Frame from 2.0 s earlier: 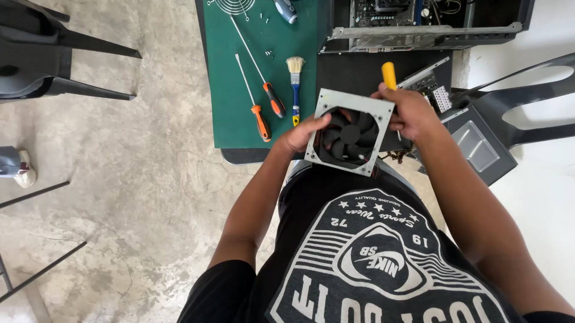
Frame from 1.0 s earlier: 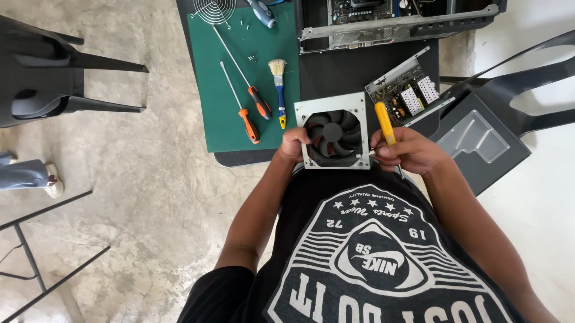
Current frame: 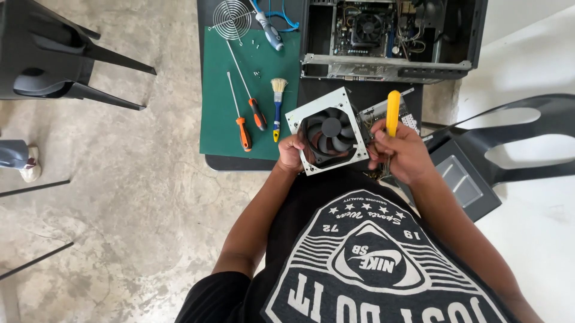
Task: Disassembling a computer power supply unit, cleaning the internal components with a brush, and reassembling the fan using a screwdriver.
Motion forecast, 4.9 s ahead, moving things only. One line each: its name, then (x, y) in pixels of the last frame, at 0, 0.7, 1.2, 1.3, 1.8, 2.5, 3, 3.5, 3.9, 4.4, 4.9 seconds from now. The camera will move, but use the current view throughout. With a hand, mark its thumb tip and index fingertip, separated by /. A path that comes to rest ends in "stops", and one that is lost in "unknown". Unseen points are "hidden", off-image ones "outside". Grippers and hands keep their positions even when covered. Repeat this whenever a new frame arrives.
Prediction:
grey metal power supply cover with black fan: (327, 130) (315, 126) (304, 130) (301, 131) (313, 140) (340, 145) (347, 146) (355, 145) (371, 134) (397, 138) (401, 130)
yellow-handled screwdriver: (392, 126) (397, 113) (386, 128) (381, 128) (415, 122) (387, 141) (392, 138) (413, 145) (437, 148) (464, 155) (469, 152)
left hand: (301, 147)/(321, 119) (282, 146)/(307, 107) (268, 145)/(301, 107) (271, 146)/(303, 109) (285, 150)/(308, 120) (318, 142)/(327, 129) (334, 120)/(338, 128) (327, 118)/(332, 133) (328, 102)/(335, 102) (359, 124)/(353, 96) (362, 113)/(350, 84)
right hand: (376, 133)/(372, 129) (371, 128)/(385, 119) (366, 131)/(381, 141) (362, 128)/(374, 136) (402, 130)/(392, 135) (376, 152)/(381, 160) (381, 145)/(373, 151) (399, 152)/(391, 164) (413, 160)/(413, 155) (445, 163)/(458, 175) (445, 157)/(462, 174)

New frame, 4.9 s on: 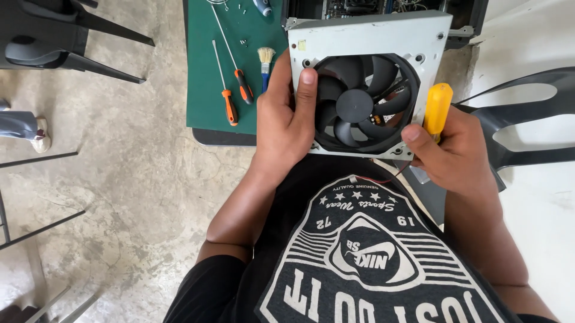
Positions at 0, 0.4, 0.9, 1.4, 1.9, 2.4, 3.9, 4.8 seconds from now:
grey metal power supply cover with black fan: (359, 97) (360, 94) (356, 98) (353, 97) (342, 90) (339, 84) (333, 92) (350, 93)
yellow-handled screwdriver: (435, 123) (432, 113) (426, 112) (422, 112) (432, 114) (432, 120) (436, 133) (453, 124)
left hand: (308, 75)/(303, 42) (311, 68)/(318, 37) (311, 63)/(313, 67) (309, 73)/(308, 59) (308, 79)/(297, 52) (298, 76)/(288, 56) (284, 61)/(293, 82) (292, 68)/(313, 46)
right hand: (407, 128)/(428, 148) (417, 121)/(423, 139) (406, 119)/(416, 141) (408, 121)/(412, 138) (404, 129)/(404, 102) (398, 123)/(408, 86) (389, 142)/(397, 110) (407, 143)/(410, 119)

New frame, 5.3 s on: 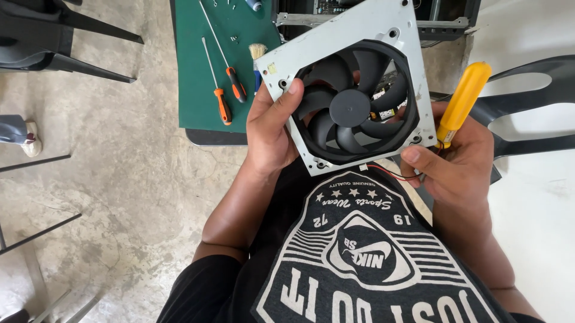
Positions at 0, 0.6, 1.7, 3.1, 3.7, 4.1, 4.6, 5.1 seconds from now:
grey metal power supply cover with black fan: (349, 96) (380, 75) (397, 83) (390, 94) (392, 94) (392, 99) (389, 104) (387, 104)
yellow-handled screwdriver: (454, 118) (468, 103) (488, 104) (468, 119) (468, 111) (460, 118) (459, 120) (457, 115)
left hand: (296, 85)/(301, 53) (337, 100)/(333, 57) (343, 113)/(351, 72) (332, 87)/(342, 50) (338, 96)/(342, 56) (338, 92)/(347, 59) (341, 93)/(347, 62) (342, 95)/(347, 75)
right hand: (406, 148)/(407, 118) (422, 128)/(437, 138) (440, 135)/(435, 123) (417, 148)/(421, 125) (418, 145)/(422, 121) (413, 149)/(416, 125) (405, 155)/(408, 134) (403, 153)/(401, 131)

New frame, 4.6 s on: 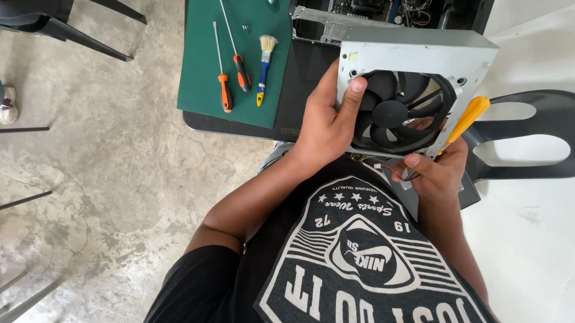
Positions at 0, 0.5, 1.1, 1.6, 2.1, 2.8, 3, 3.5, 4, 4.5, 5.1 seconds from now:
grey metal power supply cover with black fan: (400, 101) (398, 102) (390, 102) (389, 101) (389, 95) (393, 84) (392, 83) (391, 83) (391, 87) stops
yellow-handled screwdriver: (462, 127) (460, 121) (444, 130) (448, 121) (446, 115) (444, 105) (443, 104) (441, 106) stops
left hand: (359, 81)/(366, 55) (359, 83)/(365, 67) (351, 80)/(354, 62) (353, 84)/(352, 55) (351, 75)/(354, 48) (357, 73)/(350, 37) (355, 71)/(350, 37) (355, 67)/(351, 34) (357, 70)/(353, 39) (351, 67)/(345, 34) (353, 67)/(348, 38)
right hand: (408, 155)/(411, 136) (406, 153)/(405, 133) (404, 152)/(399, 134) (417, 124)/(414, 131) (413, 119)/(410, 124) (404, 112)/(402, 111) (405, 110)/(400, 111) (404, 112)/(402, 114) (409, 111)/(404, 116) (406, 116)/(400, 115) (405, 118)/(404, 118)

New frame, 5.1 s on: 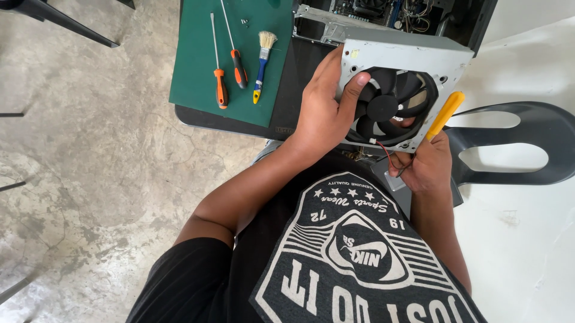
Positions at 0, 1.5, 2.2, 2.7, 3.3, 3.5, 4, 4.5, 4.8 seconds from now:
grey metal power supply cover with black fan: (392, 97) (391, 95) (382, 101) (373, 100) (377, 104) (374, 107) (328, 114) (255, 91) (233, 71)
yellow-handled screwdriver: (440, 121) (439, 118) (433, 123) (436, 125) (436, 144) (430, 143) (387, 132) (318, 84) (314, 59)
left hand: (361, 76)/(356, 45) (359, 74)/(353, 41) (352, 68)/(358, 64) (336, 66)/(343, 97) (329, 70)/(364, 93) (347, 78)/(362, 80) (298, 94)/(307, 99) (225, 66)/(238, 86) (202, 43)/(219, 66)
right hand: (405, 126)/(405, 127) (405, 121)/(404, 125) (402, 124)/(397, 134) (413, 122)/(391, 121) (403, 148)/(411, 172) (402, 146)/(401, 158) (365, 142)/(367, 129) (319, 97)/(331, 95) (316, 72)/(337, 65)

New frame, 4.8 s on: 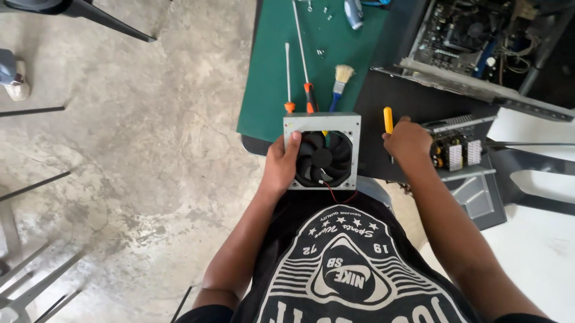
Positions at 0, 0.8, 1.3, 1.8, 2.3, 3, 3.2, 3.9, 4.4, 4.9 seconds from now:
grey metal power supply cover with black fan: (322, 153) (291, 138) (289, 137) (284, 137) (281, 124) (320, 143) (323, 150) (334, 150) (329, 130) (329, 134)
yellow-handled screwdriver: (389, 128) (357, 138) (357, 138) (357, 138) (357, 138) hidden hidden hidden hidden hidden
round wire fan grille: hidden outside outside outside outside (320, 145) (324, 153) (339, 149) (329, 153) (329, 152)
left hand: (296, 129)/(304, 142) (266, 116)/(276, 129) (265, 117)/(274, 127) (259, 117)/(270, 128) (252, 104)/(267, 108) (298, 114)/(314, 122) (315, 126)/(319, 134) (304, 127)/(316, 132) (290, 105)/(303, 109) (291, 113)/(296, 108)
right hand: (384, 133)/(404, 126) (297, 21)/(303, 4) (294, 29)/outside (296, 32)/outside outside (338, 127)/(327, 113) (337, 130)/(326, 121) (367, 136)/(362, 135) (336, 186)/(341, 188) (353, 163)/(372, 141)

